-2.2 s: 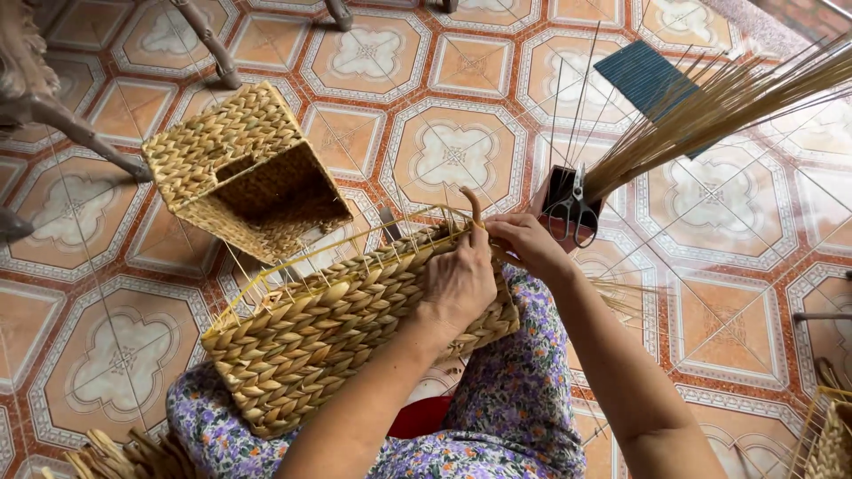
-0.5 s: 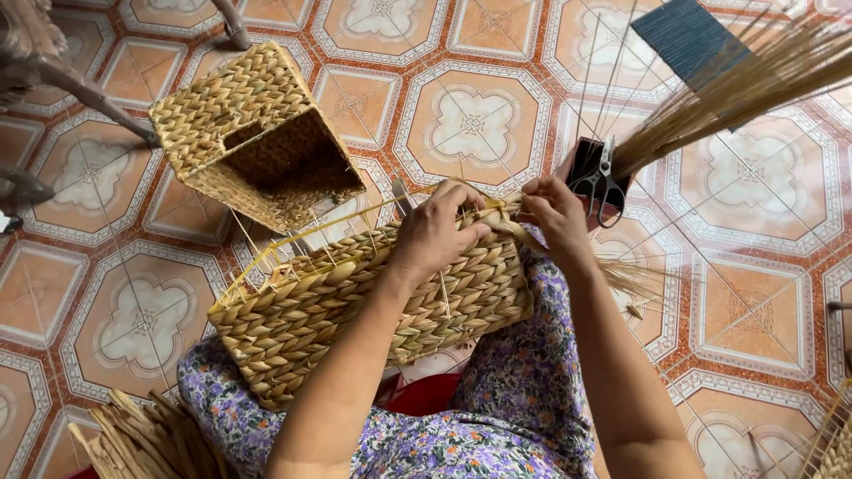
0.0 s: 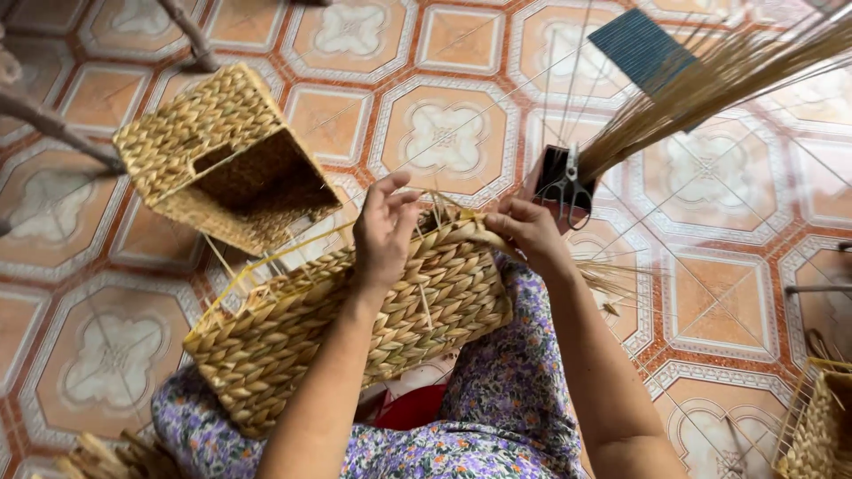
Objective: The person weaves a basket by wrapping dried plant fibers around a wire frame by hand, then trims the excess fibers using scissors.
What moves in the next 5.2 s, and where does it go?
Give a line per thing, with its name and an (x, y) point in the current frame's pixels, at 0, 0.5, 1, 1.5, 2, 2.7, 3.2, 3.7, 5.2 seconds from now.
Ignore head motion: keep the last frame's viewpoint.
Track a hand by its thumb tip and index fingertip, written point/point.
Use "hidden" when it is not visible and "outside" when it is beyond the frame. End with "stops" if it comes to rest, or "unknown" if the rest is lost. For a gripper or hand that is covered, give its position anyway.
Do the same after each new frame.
unfinished woven basket with yellow wire frame: (349, 319) (349, 318) (352, 310) (352, 310) (352, 310) (355, 300) (398, 325) (359, 341) (321, 395)
long dried fiber strand: (477, 217) (505, 200) (522, 204) (524, 184) (526, 189) (510, 176) (512, 174) (428, 358) (383, 339)
left hand: (417, 214)/(409, 182) (460, 231)/(440, 182) (368, 184)/(369, 161) (173, 289)/(170, 274) (468, 232)/(480, 206) (492, 191)/(486, 181) (366, 304)/(375, 289) (284, 425)/(269, 406) (274, 435)/(265, 432)
right hand: (492, 217)/(489, 221) (526, 185)/(519, 190) (551, 187)/(549, 180) (538, 238)/(529, 237) (540, 238)/(538, 228) (497, 185)/(498, 173) (553, 231)/(530, 205) (484, 357)/(500, 306) (358, 406)/(353, 388)

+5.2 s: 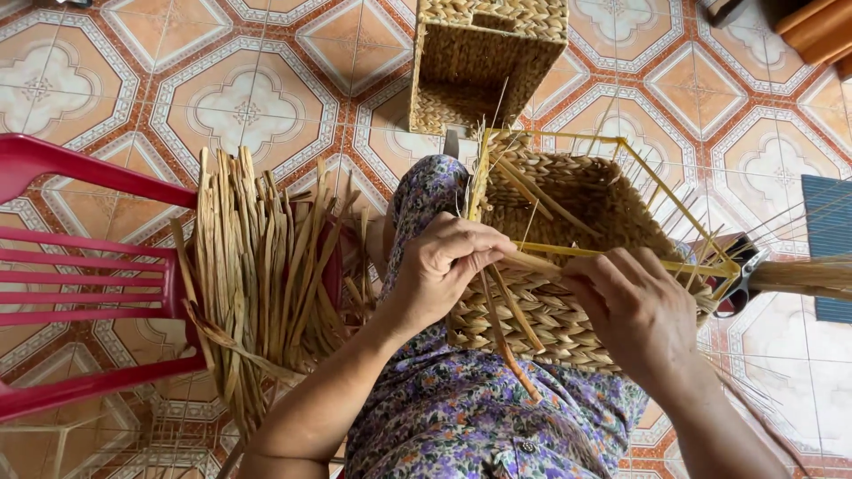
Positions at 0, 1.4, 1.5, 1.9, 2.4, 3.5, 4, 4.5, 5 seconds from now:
unfinished woven basket with yellow wire frame: (579, 253) (608, 261) (607, 261) (598, 261) (598, 250) (570, 237) (561, 230) (570, 234) (576, 229)
long dried fiber strand: (539, 263) (546, 243) (525, 313) (535, 322) (522, 285) (613, 371) (603, 361) (616, 331) (583, 315)
left hand: (501, 253)/(508, 245) (513, 248)/(515, 242) (513, 248)/(515, 243) (507, 247)/(516, 232) (513, 247)/(513, 236) (514, 293)/(514, 274) (511, 293)/(509, 274) (513, 302)/(519, 275) (517, 301)/(517, 284)
right hand: (564, 287)/(577, 271) (512, 284)/(517, 267) (527, 279)/(540, 254) (542, 271)/(557, 264) (547, 331)/(549, 307) (634, 294)/(626, 285) (596, 305)/(579, 282) (575, 282)/(565, 248) (550, 273)/(529, 248)

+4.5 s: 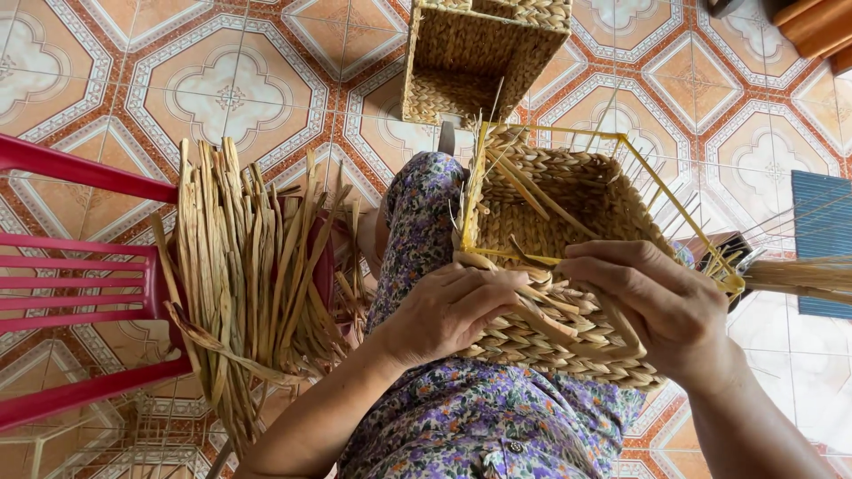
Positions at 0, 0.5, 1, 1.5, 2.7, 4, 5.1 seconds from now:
unfinished woven basket with yellow wire frame: (579, 255) (585, 251) (589, 256) (587, 263) (581, 286) (596, 266) (589, 257)
long dried fiber strand: (612, 339) (579, 320) (600, 296) (568, 231) (574, 285) (658, 316) (584, 288)
left hand: (512, 315)/(519, 288) (516, 313)/(516, 297) (516, 307)/(508, 297) (519, 293)/(513, 278) (541, 272)/(557, 250) (549, 284)/(517, 217) (524, 276)/(520, 263)
right hand: (578, 298)/(570, 264) (550, 284)/(529, 259) (541, 254)/(516, 249) (598, 190)/(566, 193) (590, 303)/(600, 288) (791, 383)/(770, 359) (571, 337)/(585, 335)

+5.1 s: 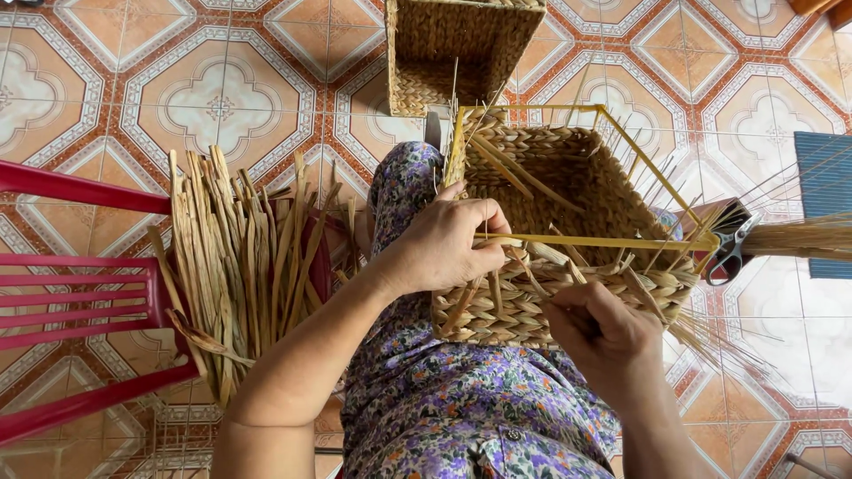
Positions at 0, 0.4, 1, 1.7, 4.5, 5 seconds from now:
unfinished woven basket with yellow wire frame: (562, 229) (564, 229) (561, 229) (560, 228) hidden (596, 255)
black-handled scissors: (728, 251) (728, 251) (728, 251) (728, 251) (689, 298) (752, 373)
long dried fiber strand: (559, 259) (554, 253) (525, 247) (461, 184) hidden hidden
left hand: (500, 253)/(495, 241) (474, 204)/(504, 204) (500, 239)/(506, 239) (422, 118)/(412, 106) unknown
right hand: (550, 309)/(562, 305) (548, 294)/(560, 290) (554, 275)/(559, 260) (540, 255)/(523, 239) (686, 299)/(702, 295) (735, 386)/(767, 374)

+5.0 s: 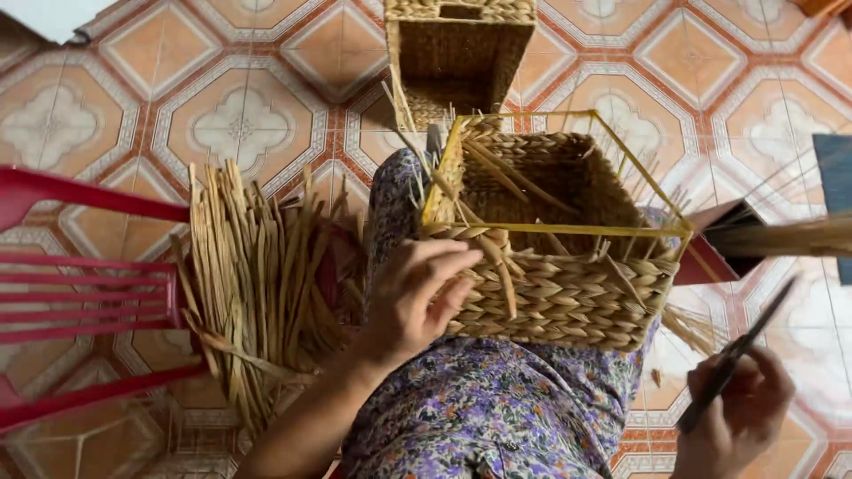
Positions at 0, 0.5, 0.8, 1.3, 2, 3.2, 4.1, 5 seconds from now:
unfinished woven basket with yellow wire frame: (549, 233) (533, 242) (530, 243) (531, 242) (551, 235) (559, 216) (539, 226) (538, 230)
black-handled scissors: (732, 357) (563, 337) (551, 327) (525, 307) (838, 331) (731, 246) stops
left hand: (473, 280)/(475, 255) (482, 274)/(475, 257) (466, 257)/(459, 248) (464, 250)/(463, 242) (358, 218)/(339, 192) (509, 273)/(502, 256) (465, 269)/(464, 252) (470, 274)/(476, 255)
right hand: (711, 368)/(743, 356) (570, 384)/(591, 335) (559, 372)/(582, 323) (528, 355)/(549, 304) (841, 305)/outside (749, 245)/(750, 228) (513, 234)/(523, 236) (486, 239)/(476, 236)

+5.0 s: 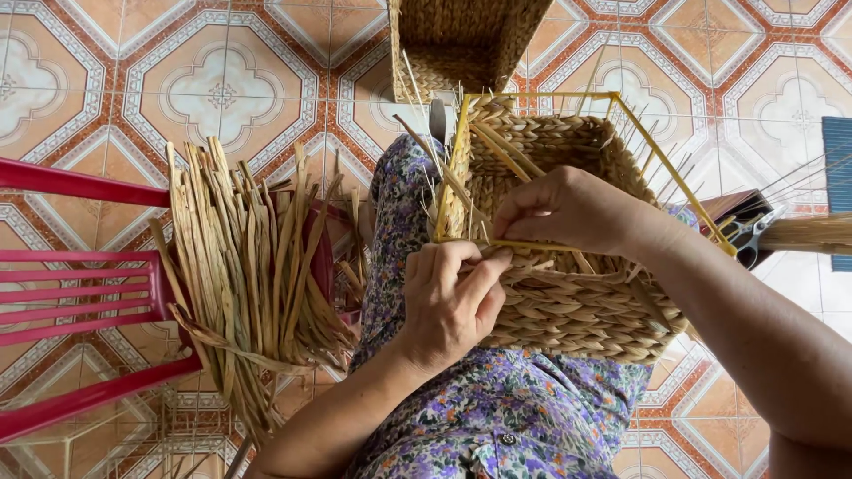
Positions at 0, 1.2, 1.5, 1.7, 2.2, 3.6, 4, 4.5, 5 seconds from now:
unfinished woven basket with yellow wire frame: (570, 229) (580, 233) (582, 235) (581, 240) (568, 245) (565, 241) (576, 245) (567, 259) (551, 256)
left hand: (494, 273)/(503, 255) (515, 259)/(493, 246) (506, 244)/(494, 250) (503, 242)/(494, 247) (499, 273)/(473, 229) (513, 264)/(501, 248) (511, 256)/(503, 240) (463, 262)/(467, 250) (427, 267)/(437, 261)
right hand: (509, 235)/(497, 231) (524, 268)/(510, 229) (535, 257)/(527, 233) (534, 256)/(527, 223) (539, 251)/(526, 238) (521, 266)/(523, 250) (516, 275)/(519, 259) (496, 291)/(495, 267) (495, 306)/(485, 286)

